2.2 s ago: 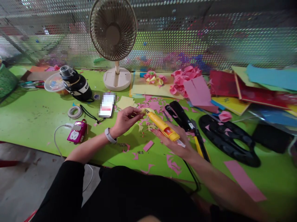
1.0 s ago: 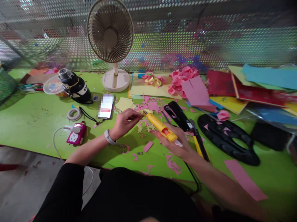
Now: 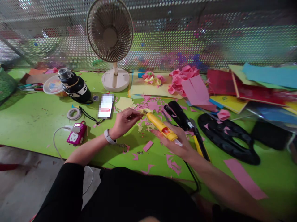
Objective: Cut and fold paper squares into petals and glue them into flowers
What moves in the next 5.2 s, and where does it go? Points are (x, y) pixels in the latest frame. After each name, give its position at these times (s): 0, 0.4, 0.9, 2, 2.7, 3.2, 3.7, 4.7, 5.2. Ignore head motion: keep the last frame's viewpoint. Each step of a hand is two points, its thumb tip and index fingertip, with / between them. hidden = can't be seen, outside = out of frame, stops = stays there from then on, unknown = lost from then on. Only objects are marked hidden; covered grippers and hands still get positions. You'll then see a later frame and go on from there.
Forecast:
yellow hot glue gun: (161, 126) (160, 127) (221, 122) hidden hidden (209, 133) stops
yellow paper flower: (145, 111) (145, 110) (144, 109) (126, 90) (125, 88) (128, 95) (134, 105) (141, 104) (142, 104)
small pink paper flower: hidden hidden hidden hidden hidden (149, 99) (148, 101) (141, 110) (141, 111)
left hand: (143, 118)/(142, 115) (143, 117)/(141, 115) (141, 114)/(138, 112) (123, 94)/(119, 94) (121, 93)/(118, 93) (126, 98)/(122, 94) (132, 107)/(134, 104) (140, 115)/(142, 112) (140, 115)/(141, 113)
right hand: (152, 133)/(164, 137) (153, 134)/(164, 138) (203, 129)/(217, 131) (161, 105)/(159, 107) (163, 99)/(160, 101) (154, 98)/(153, 97) (151, 103)/(149, 104) (143, 113)/(139, 113) (144, 114)/(141, 112)

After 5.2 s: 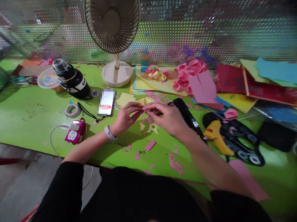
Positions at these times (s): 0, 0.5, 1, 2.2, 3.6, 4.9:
yellow paper flower: (146, 101) (150, 102) (150, 104) (149, 110) (152, 111) (148, 112)
small pink paper flower: (145, 109) (149, 111) (150, 112) (152, 109) (151, 108) (149, 106)
left hand: (143, 113)/(144, 111) (145, 116)/(147, 113) (145, 116)/(147, 113) (145, 120)/(149, 116) (144, 122)/(150, 118) (143, 116)/(144, 108)
right hand: (147, 112)/(144, 110) (150, 116)/(146, 111) (151, 116)/(147, 114) (155, 113)/(151, 112) (157, 113)/(154, 107) (158, 111)/(153, 110)

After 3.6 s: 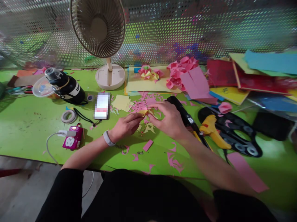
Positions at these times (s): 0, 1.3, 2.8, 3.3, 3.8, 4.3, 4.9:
yellow paper flower: (144, 113) (141, 113) (154, 79) stops
small pink paper flower: (144, 109) (142, 108) (156, 75) stops
yellow paper square: (122, 102) (122, 102) (122, 102) (122, 102) (120, 104) (121, 102) (135, 121)
left hand: (139, 123)/(145, 119) (137, 117)/(138, 109) (134, 113)/(135, 106) (118, 98)/(116, 91) (110, 94)/(108, 87) (116, 97)/(113, 89) (136, 112)/(137, 115)
right hand: (151, 113)/(147, 108) (151, 112)/(147, 110) (157, 83)/(157, 80) (161, 90)/(159, 88) (123, 105)/(127, 96) (128, 103)/(132, 103) (149, 123)/(142, 117)

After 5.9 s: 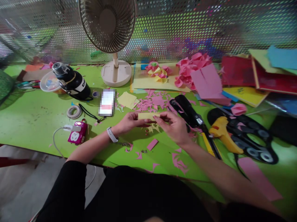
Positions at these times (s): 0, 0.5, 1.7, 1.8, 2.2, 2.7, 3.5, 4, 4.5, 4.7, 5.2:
yellow paper square: (148, 117) (148, 117) (150, 117) (150, 117) (152, 115) (151, 116) (159, 113) (153, 111) (154, 119) (152, 120) (154, 124)
left hand: (151, 122)/(153, 118) (150, 122)/(153, 118) (151, 122)/(152, 119) (151, 122)/(152, 119) (149, 121)/(149, 112) (150, 123)/(147, 110) (148, 118)/(147, 107) (143, 115)/(143, 104) (147, 116)/(145, 116) (149, 121)/(145, 121) (153, 130)/(153, 127)
right hand: (154, 119)/(155, 120) (154, 119)/(155, 120) (154, 117)/(157, 118) (153, 117)/(157, 120) (151, 120)/(154, 121) (151, 121)/(153, 124) (155, 120)/(154, 119) (158, 119)/(157, 118) (157, 125)/(148, 122) (155, 126)/(148, 126) (152, 124)/(153, 124)

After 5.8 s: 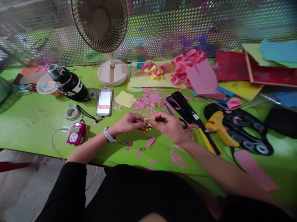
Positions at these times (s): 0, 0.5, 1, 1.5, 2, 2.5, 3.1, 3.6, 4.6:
yellow paper square: (148, 121) (148, 121) (149, 121) (149, 122) (148, 118) (149, 117) (142, 109) (141, 110) (143, 111)
black-handled scissors: (177, 117) (177, 117) (177, 117) (177, 117) (177, 117) (177, 117) (177, 117) (175, 119) (156, 118)
left hand: (150, 127)/(150, 126) (149, 125)/(149, 125) (149, 124)/(148, 125) (150, 127)/(148, 129) (151, 125)/(148, 127) (149, 124)/(146, 125) (143, 111)/(138, 112) (142, 112)/(138, 112) (144, 114)/(142, 114)
right hand: (148, 122)/(149, 123) (147, 122)/(149, 122) (150, 118)/(155, 118) (149, 120)/(154, 125) (148, 121)/(154, 128) (148, 121)/(154, 128) (179, 120)/(182, 121) (179, 127)/(182, 125) (156, 124)/(159, 121)

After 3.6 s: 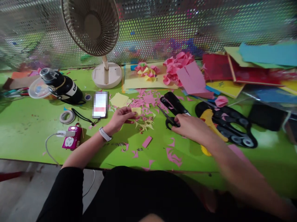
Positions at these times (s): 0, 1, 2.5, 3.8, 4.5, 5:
black-handled scissors: (169, 119) (150, 118) (146, 123) stops
right hand: (173, 126)/(176, 124) (151, 125)/(154, 122) (146, 128)/(150, 128) stops

